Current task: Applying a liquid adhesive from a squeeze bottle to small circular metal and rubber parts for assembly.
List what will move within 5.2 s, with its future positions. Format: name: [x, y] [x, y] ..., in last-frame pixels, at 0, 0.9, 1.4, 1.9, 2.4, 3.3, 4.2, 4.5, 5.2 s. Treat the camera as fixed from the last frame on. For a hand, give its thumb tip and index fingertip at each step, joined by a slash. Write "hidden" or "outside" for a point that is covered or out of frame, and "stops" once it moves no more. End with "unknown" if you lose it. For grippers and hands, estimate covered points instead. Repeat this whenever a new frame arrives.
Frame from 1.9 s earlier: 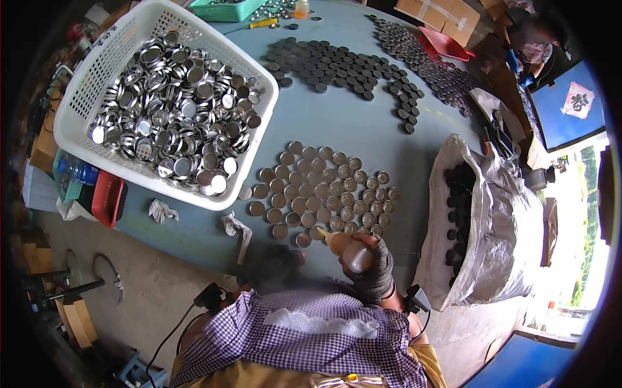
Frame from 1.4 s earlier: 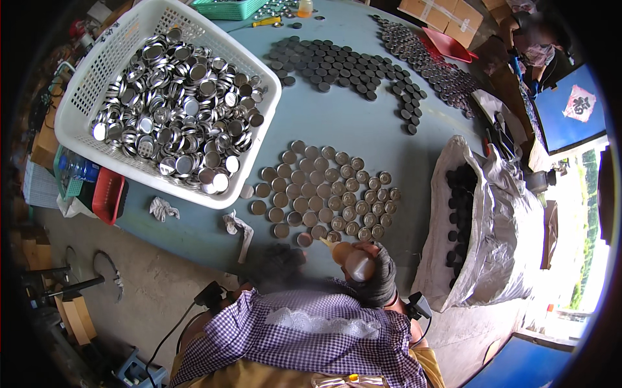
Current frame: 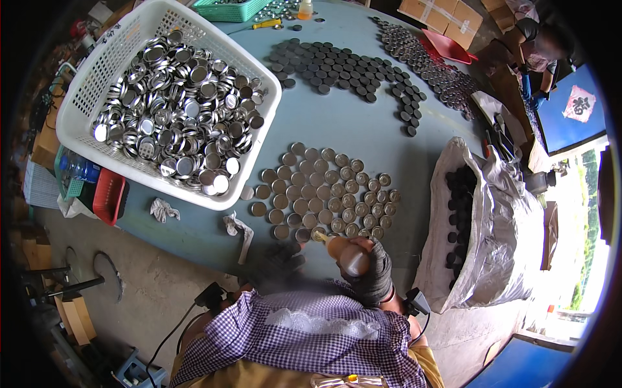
squeeze bottle of amber glue: [347, 255] [359, 237] [358, 245] [352, 238] [359, 241] [357, 237] [346, 245] [342, 249] [344, 237]
right hand: [337, 269]/[350, 240] [351, 245]/[366, 222] [349, 254]/[365, 232] [344, 248]/[357, 225] [351, 250]/[366, 228] [349, 246]/[364, 224] [337, 256]/[353, 230] [335, 260]/[347, 234] [334, 251]/[346, 225]

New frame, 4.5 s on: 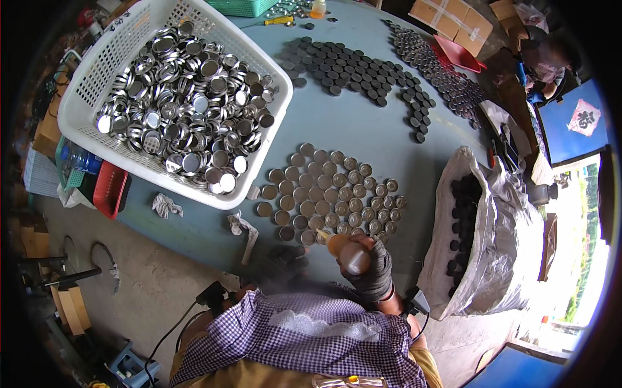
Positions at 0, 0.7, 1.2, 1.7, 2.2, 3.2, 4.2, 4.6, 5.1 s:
squeeze bottle of amber glue: [348, 253] [350, 242] [348, 251] [350, 244] [346, 258] [341, 263] [342, 262] [342, 249] [338, 241]
left hand: [301, 272]/[304, 259] [302, 272]/[305, 260] [301, 271]/[304, 259] [302, 272]/[305, 258] [304, 270]/[305, 258] [301, 271]/[308, 261] [299, 271]/[297, 257] [287, 260]/[284, 251] [289, 259]/[286, 252]
right hand: [340, 264]/[354, 239] [339, 255]/[353, 230] [343, 259]/[350, 236] [339, 255]/[353, 230] [335, 268]/[351, 242] [334, 274]/[346, 250] [331, 275]/[345, 245] [331, 263]/[346, 235] [329, 255]/[341, 227]

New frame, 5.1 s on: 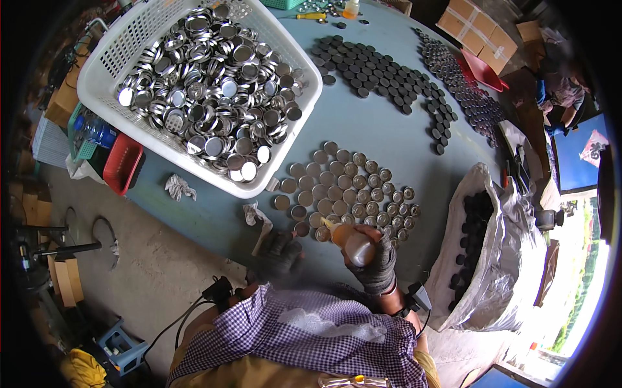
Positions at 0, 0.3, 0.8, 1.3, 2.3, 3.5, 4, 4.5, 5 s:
squeeze bottle of amber glue: [353, 242] [352, 250] [345, 243] [352, 244] [346, 250] [331, 255] [335, 248] [334, 257] [337, 243]
right hand: [342, 255]/[358, 228] [343, 262]/[359, 237] [336, 255]/[351, 229] [342, 255]/[354, 229] [336, 262]/[353, 236] [323, 269]/[338, 241] [328, 261]/[336, 231] [325, 271]/[340, 241] [328, 256]/[344, 228]

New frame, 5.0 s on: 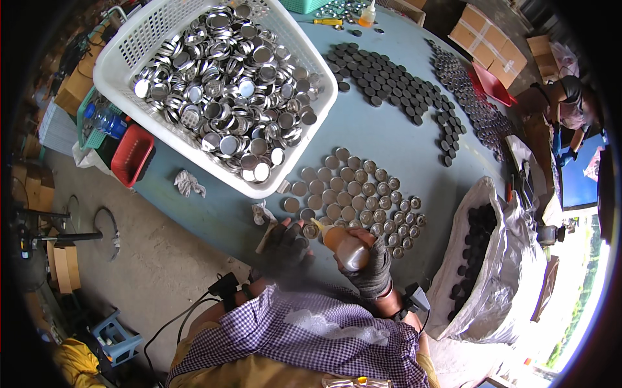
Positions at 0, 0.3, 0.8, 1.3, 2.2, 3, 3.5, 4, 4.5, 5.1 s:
squeeze bottle of amber glue: [345, 247] [341, 239] [340, 247] [334, 236] [335, 238] [322, 227] [323, 234] [315, 224] [325, 230] [318, 226]
left hand: [306, 252]/[303, 242] [308, 253]/[305, 243] [308, 254]/[305, 243] [309, 253]/[305, 241] [302, 233]/[293, 225] [299, 232]/[291, 224] stops
right hand: [334, 260]/[352, 233] [331, 251]/[347, 223] [331, 258]/[346, 232] [329, 248]/[337, 221] [327, 252]/[338, 223] [317, 237]/[324, 210] [318, 247]/[327, 217] [314, 231]/[318, 207] [321, 238]/[323, 213] [314, 236]/[321, 208]

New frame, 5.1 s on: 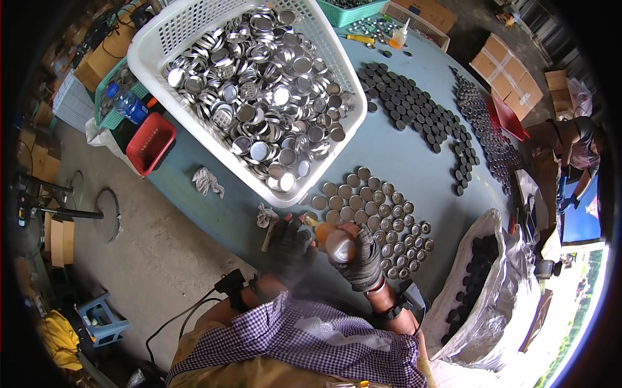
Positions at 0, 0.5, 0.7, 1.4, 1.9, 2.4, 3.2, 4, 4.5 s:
squeeze bottle of amber glue: [335, 242] [350, 231] [352, 224] [348, 231] [346, 219] [351, 229] [350, 222] [335, 220] [330, 224]
right hand: [330, 250]/[341, 224] [339, 244]/[354, 217] [339, 241]/[359, 209] [337, 244]/[353, 214] [335, 238]/[350, 206] [340, 244]/[355, 213] [338, 237]/[355, 209] [326, 232]/[339, 199] [327, 233]/[330, 207]

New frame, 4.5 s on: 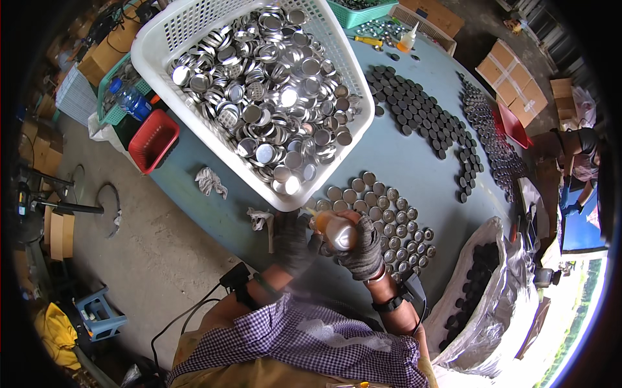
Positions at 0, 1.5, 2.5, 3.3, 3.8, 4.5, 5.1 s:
squeeze bottle of amber glue: [334, 229] [333, 221] [369, 213] [368, 219] [360, 218] [368, 217] [362, 211]
right hand: [331, 238]/[335, 212] [329, 233]/[336, 205] [355, 224]/[378, 199] [355, 231]/[375, 207] [353, 227]/[366, 204] [357, 229]/[374, 205] [353, 223]/[367, 200]

